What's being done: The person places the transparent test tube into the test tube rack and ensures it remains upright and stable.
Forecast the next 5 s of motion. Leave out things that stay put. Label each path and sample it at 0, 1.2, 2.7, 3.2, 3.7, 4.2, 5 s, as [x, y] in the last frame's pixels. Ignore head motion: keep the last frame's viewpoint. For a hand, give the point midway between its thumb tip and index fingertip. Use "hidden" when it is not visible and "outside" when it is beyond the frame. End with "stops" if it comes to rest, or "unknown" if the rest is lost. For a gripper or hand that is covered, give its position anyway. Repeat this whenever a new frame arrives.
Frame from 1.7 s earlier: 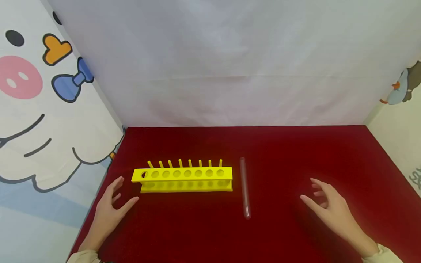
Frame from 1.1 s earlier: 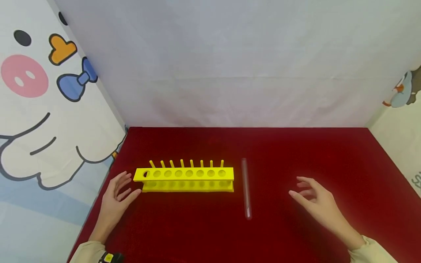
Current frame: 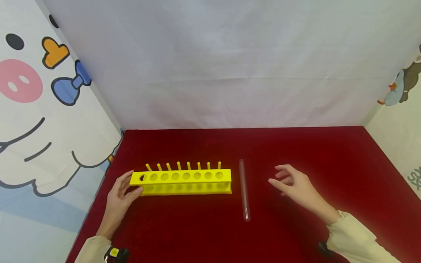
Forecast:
right hand: [265, 173] [249, 169] [237, 174] [238, 174] [239, 173] stops

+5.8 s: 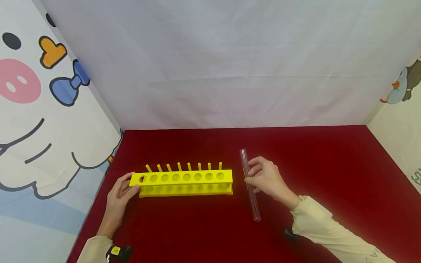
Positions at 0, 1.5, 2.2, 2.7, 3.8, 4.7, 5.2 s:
transparent test tube: [250, 185] [248, 181] [244, 179] [244, 176] [243, 172] [243, 169] [243, 168]

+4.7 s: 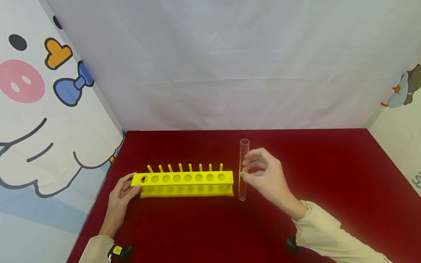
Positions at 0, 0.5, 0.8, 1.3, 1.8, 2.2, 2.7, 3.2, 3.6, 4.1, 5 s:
transparent test tube: [243, 170] [243, 169] [244, 168] [244, 164] [242, 162] [240, 159] [239, 156] [235, 154] [232, 153] [229, 151] [224, 153]
right hand: [239, 164] [239, 164] [240, 163] [240, 160] [239, 157] [237, 154] [235, 151] [231, 150] [229, 149] [226, 147] [221, 149]

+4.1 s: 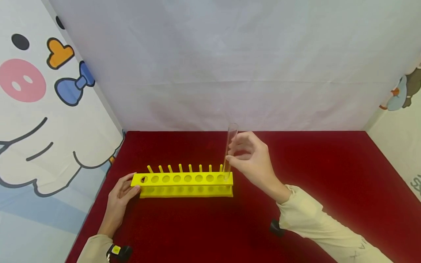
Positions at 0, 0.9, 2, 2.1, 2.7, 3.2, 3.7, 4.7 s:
transparent test tube: [230, 152] [225, 154] [222, 158] [222, 159] [222, 161] [222, 163] [222, 165] [221, 172]
right hand: [226, 148] [222, 149] [220, 154] [219, 154] [219, 156] [219, 158] [219, 160] [218, 166]

